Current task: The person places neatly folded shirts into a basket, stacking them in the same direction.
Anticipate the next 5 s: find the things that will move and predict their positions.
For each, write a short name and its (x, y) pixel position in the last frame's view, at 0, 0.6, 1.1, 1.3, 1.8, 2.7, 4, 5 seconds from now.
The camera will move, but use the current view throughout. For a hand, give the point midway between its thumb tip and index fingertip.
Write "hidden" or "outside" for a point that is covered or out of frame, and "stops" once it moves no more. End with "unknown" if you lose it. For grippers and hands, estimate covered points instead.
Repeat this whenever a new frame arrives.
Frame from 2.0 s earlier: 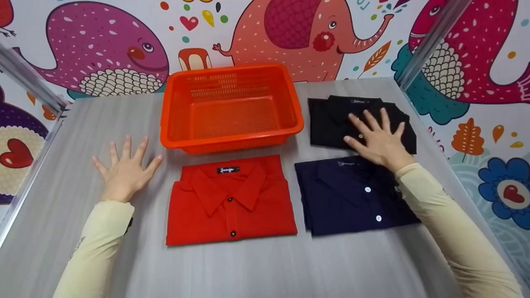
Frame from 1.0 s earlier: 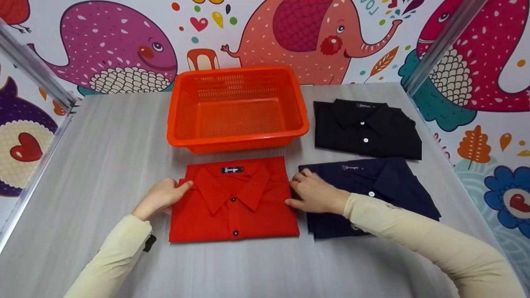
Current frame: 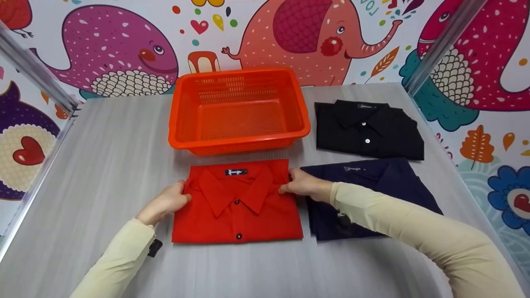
red folded shirt: (238, 202) (240, 204) (245, 190) (245, 176) (248, 139) (242, 87) (240, 103) (239, 118)
left hand: (189, 195) (190, 195) (190, 190) (187, 180) (188, 146) (180, 90) (186, 99) (170, 119)
right hand: (279, 190) (286, 183) (294, 177) (297, 167) (306, 130) (296, 69) (281, 86) (303, 96)

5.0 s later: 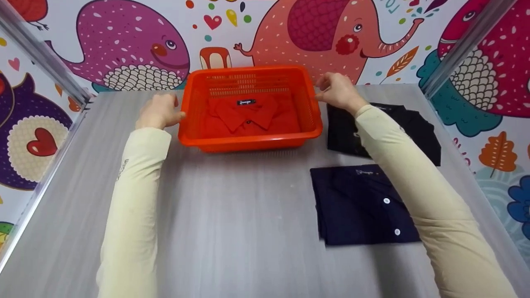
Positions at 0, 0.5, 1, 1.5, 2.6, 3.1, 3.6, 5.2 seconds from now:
left hand: (181, 115) (163, 129) (161, 148) (169, 160) (203, 173) (223, 176) (244, 185) (315, 205)
right hand: (316, 96) (334, 108) (339, 126) (338, 144) (372, 164) (395, 165) (416, 175) unknown

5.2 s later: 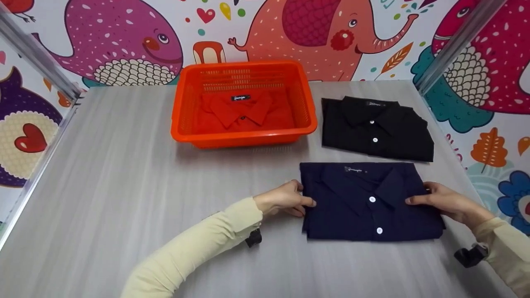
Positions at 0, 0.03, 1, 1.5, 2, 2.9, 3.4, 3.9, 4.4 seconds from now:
navy folded shirt: (370, 202) (369, 202) (348, 202) (334, 198) (319, 196) (295, 175) (286, 163) (275, 149) (267, 132)
left hand: (309, 201) (309, 201) (288, 191) (278, 192) (261, 190) (236, 180) (229, 167) (217, 150) (210, 133)

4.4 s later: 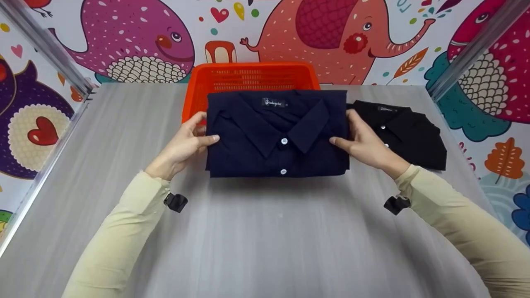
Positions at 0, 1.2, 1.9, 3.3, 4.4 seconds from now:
navy folded shirt: (277, 134) (266, 95) (258, 91) (257, 112) (257, 112)
left hand: (219, 133) (211, 87) (206, 79) (197, 101) (240, 134)
right hand: (331, 133) (316, 86) (303, 76) (309, 98) (327, 129)

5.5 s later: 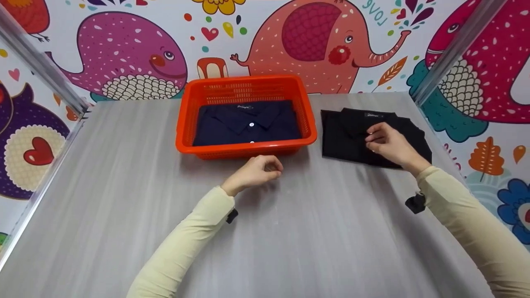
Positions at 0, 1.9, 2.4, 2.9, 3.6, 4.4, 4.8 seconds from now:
black folded shirt: (375, 139) (373, 141) (373, 157) (369, 165) (368, 177) (352, 192) (337, 193)
left hand: (281, 178) (322, 155) (320, 160) (318, 156) (319, 167) (300, 178) (282, 179)

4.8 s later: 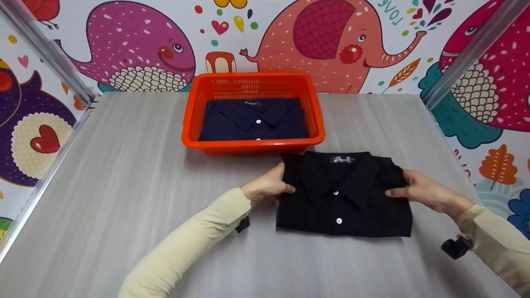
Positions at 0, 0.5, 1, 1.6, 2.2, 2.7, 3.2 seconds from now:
black folded shirt: (343, 195) (323, 189) (310, 177) (288, 149) (271, 113) (259, 98) hidden
left hand: (287, 179) (273, 184) (257, 173) (233, 141) (214, 109) (205, 94) unknown
right hand: (384, 191) (368, 191) (354, 179) (337, 154) (321, 114) (310, 96) unknown

